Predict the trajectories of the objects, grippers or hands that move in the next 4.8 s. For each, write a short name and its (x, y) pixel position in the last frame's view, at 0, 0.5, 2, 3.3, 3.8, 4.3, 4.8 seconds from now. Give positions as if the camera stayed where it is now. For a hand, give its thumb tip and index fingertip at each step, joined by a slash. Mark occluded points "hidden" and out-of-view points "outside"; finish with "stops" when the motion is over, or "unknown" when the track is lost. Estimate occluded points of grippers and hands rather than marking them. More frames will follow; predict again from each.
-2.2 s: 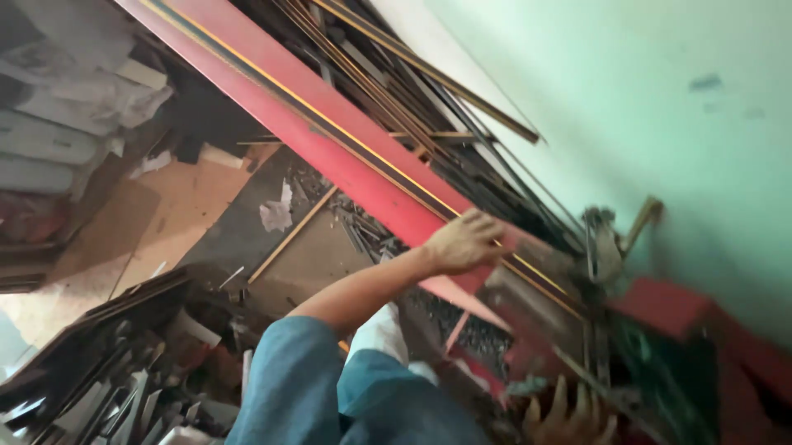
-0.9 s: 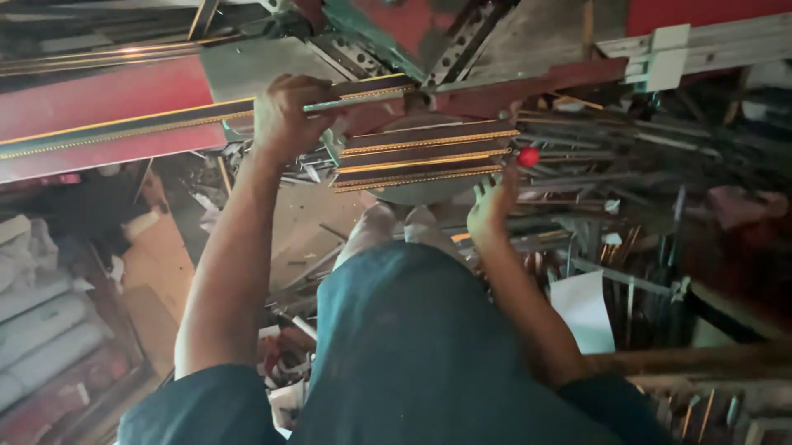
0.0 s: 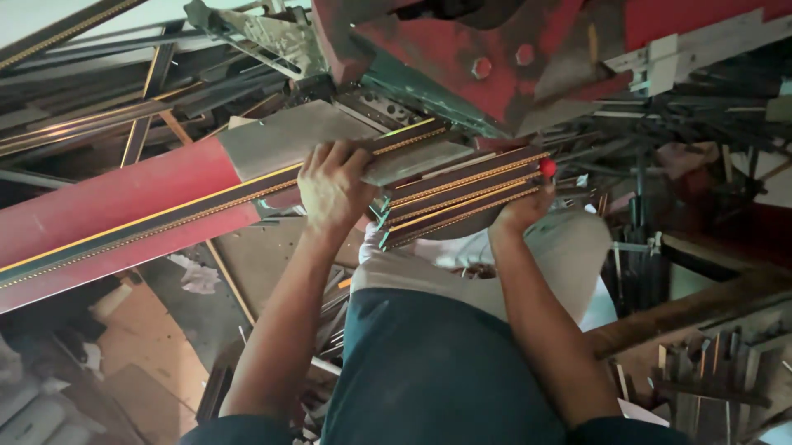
long black and gold moulding strip: (210, 205) (213, 199) (237, 238) (234, 224) (244, 213) (228, 215) (215, 221)
lever with red ball knob: (547, 168) (550, 171) (551, 161) (552, 153) (537, 189) (549, 171) (556, 158)
red V-shaped cutter blade head: (489, 77) (463, 85) (446, 70) (446, 53) (435, 51) (440, 45) (450, 58)
left hand: (366, 176)/(366, 162) (366, 172)/(370, 159) (328, 203)/(321, 185) (382, 176)/(373, 161) stops
right hand: (539, 174)/(528, 163) (564, 191)/(541, 167) (543, 169)/(542, 155) (569, 144)/(556, 138) (518, 175)/(523, 178) (529, 161)/(532, 161) (532, 153)/(540, 150)

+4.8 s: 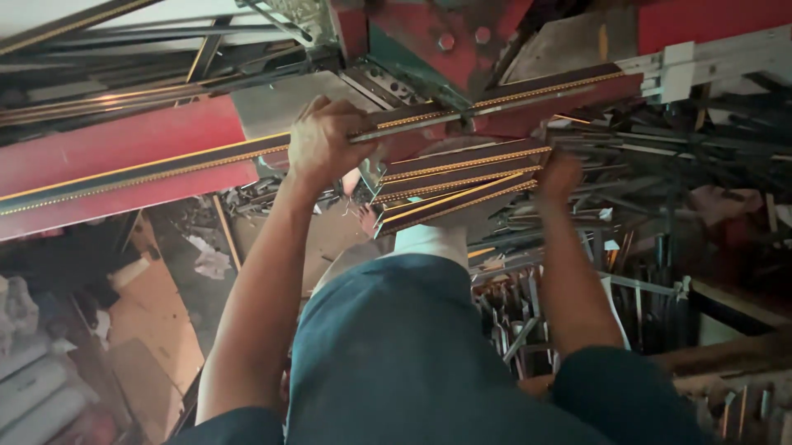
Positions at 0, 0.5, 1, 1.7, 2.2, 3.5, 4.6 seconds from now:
long black and gold moulding strip: (217, 157) (224, 161) (192, 175) (188, 176) (178, 174) (231, 160) (220, 161)
red V-shaped cutter blade head: (460, 52) (450, 64) (450, 64) (450, 64) (450, 64) (450, 64) (450, 38)
short mitred black and gold moulding piece: (544, 87) (546, 86) (466, 184) (433, 191) (442, 189) (453, 192) (453, 192)
left hand: (373, 140)/(369, 128) (380, 140)/(374, 126) (377, 146)/(363, 131) (376, 148)/(360, 134) (276, 169)/(273, 151) (371, 145)/(366, 125) (369, 150)/(364, 136)
right hand: (539, 158)/(548, 156) (617, 52)/(631, 32) (498, 158)/(516, 158) (423, 216)/(438, 162) (437, 212)/(450, 167) (555, 163)/(578, 143) (541, 157)/(537, 172)

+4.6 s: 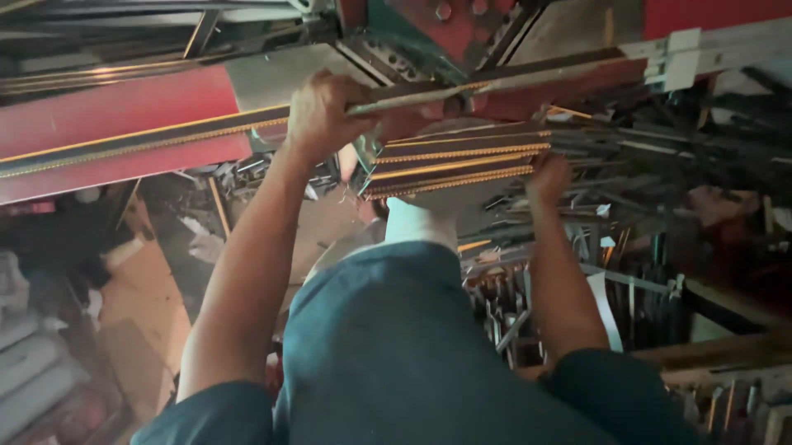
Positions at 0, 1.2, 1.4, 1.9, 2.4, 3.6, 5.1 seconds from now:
long black and gold moulding strip: (223, 126) (196, 154) (183, 158) (183, 155) (213, 136) (258, 132) (202, 153)
lever with red ball knob: (551, 164) (553, 167) (553, 167) (553, 167) (553, 167) (543, 193) (559, 164)
red V-shaped cutter blade head: (455, 25) (455, 58) (455, 58) (455, 58) (455, 58) (454, 26) (467, 49)
short mitred black and gold moulding piece: hidden (546, 72) (547, 96) (433, 163) (462, 148) (473, 150) hidden
left hand: (371, 126)/(367, 111) (379, 134)/(371, 115) (379, 136)/(367, 121) (374, 138)/(365, 117) (353, 133)/(346, 112) (384, 130)/(380, 113) (384, 126)/(378, 110)
right hand: (540, 151)/(536, 166) (576, 36)/(593, 16) (559, 85)/(571, 78) (457, 156)/(473, 142) (458, 184)/(483, 143) (540, 177)/(534, 181) unknown

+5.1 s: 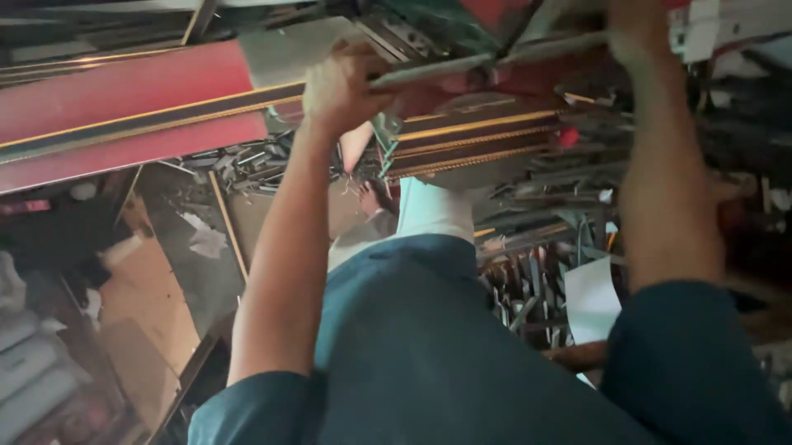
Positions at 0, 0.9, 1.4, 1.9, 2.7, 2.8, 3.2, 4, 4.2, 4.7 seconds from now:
long black and gold moulding strip: (198, 111) (193, 95) (225, 99) (258, 86) (257, 93) (252, 90) (243, 100) (230, 118) (214, 122) (202, 123)
lever with red ball knob: (568, 137) (568, 137) (568, 137) (568, 137) (545, 166) (555, 161) (558, 161) (573, 144) stops
red V-shaped cutter blade head: (476, 17) (476, 17) (476, 17) (476, 17) outside outside outside (491, 15) stops
short mitred black and gold moulding piece: hidden (456, 126) (471, 125) (483, 120) (487, 122) (487, 122) (487, 122) hidden hidden hidden
short mitred black and gold moulding piece: hidden hidden hidden hidden hidden hidden hidden (562, 50) (586, 21) (468, 142)
left hand: (391, 88)/(385, 70) (377, 88)/(369, 65) (397, 97)/(385, 72) (382, 87)/(370, 72) (405, 93)/(392, 74) (406, 91)/(393, 75) (399, 90)/(392, 75) (405, 99)/(396, 81) (407, 101)/(397, 82) (396, 106)/(388, 83)

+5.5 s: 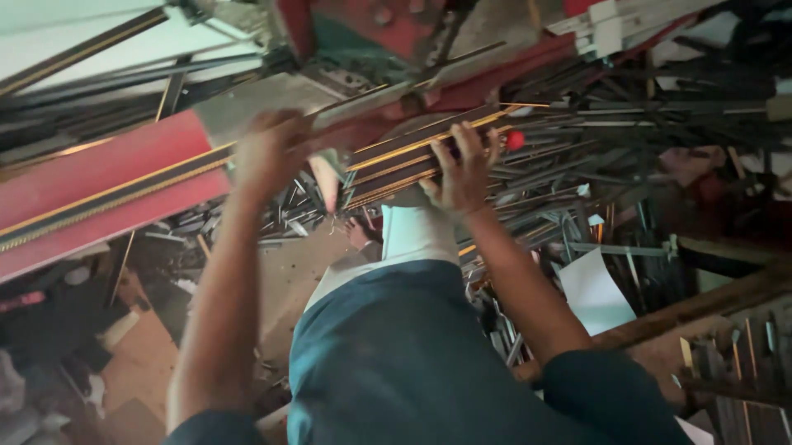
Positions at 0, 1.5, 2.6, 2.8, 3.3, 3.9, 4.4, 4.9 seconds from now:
long black and gold moulding strip: (198, 166) (191, 177) (85, 221) (127, 198) (140, 193) (184, 175) (228, 154) (216, 155)
lever with red ball knob: (514, 140) (510, 177) (518, 140) (518, 140) (518, 140) (518, 140) (518, 140) (531, 152)
red V-shaped cutter blade head: (394, 25) (392, 45) (398, 38) (398, 38) (398, 38) (398, 38) (398, 38) (397, 26)
short mitred black and gold moulding piece: hidden hidden outside (407, 147) (395, 150) (412, 156) (429, 148) (430, 138)
left hand: (319, 143)/(309, 116) (323, 138)/(314, 123) (329, 138)/(314, 127) (341, 138)/(327, 123) (307, 151)/(292, 129) (324, 146)/(320, 120) (341, 135)/(330, 113) (349, 127)/(337, 114)
right hand: (422, 180)/(436, 138) (497, 160)/(501, 162) (536, 5)/(527, 15) (450, 110)/(461, 108) (414, 162)/(424, 130) (416, 186)/(432, 141) (425, 176)/(444, 133) (514, 144)/(515, 145)

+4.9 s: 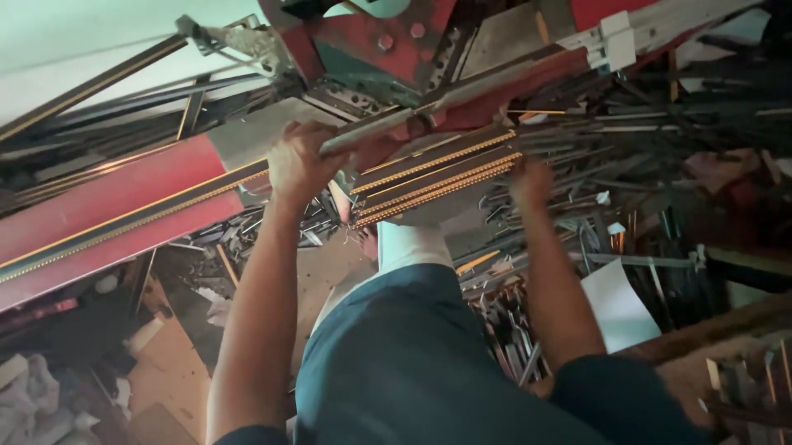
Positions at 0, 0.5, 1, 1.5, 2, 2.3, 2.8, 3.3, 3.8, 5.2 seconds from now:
long black and gold moulding strip: (223, 184) (213, 189) (197, 193) (187, 198) (163, 213) (163, 215) (155, 232) (206, 200) (224, 200) (154, 233)
lever with red ball knob: (531, 171) (517, 186) (529, 147) (514, 169) (514, 169) (514, 169) (514, 169) (514, 169) (514, 169) (527, 141)
red V-shaped cutter blade head: (398, 49) (397, 69) (411, 63) (388, 82) stops
short mitred black and gold moulding piece: hidden hidden (502, 83) (492, 74) (461, 142) (416, 179) (404, 186) (422, 183) (426, 178) (426, 178)
left hand: (350, 154)/(339, 141) (340, 160)/(333, 147) (341, 161)/(335, 149) (341, 164)/(334, 145) (345, 161)/(330, 149) (343, 165)/(329, 134) (287, 187)/(278, 170) (314, 179)/(307, 160) (341, 170)/(338, 150) (338, 171)/(333, 159)
right hand: (514, 162)/(515, 162) (505, 178)/(509, 178) (513, 141)/(515, 144) (548, 61)/(556, 46) (508, 100)/(520, 104) (433, 163)/(448, 151) (417, 224)/(428, 180) (422, 217)/(439, 175) (575, 154)/(582, 139) (533, 123)/(531, 129)

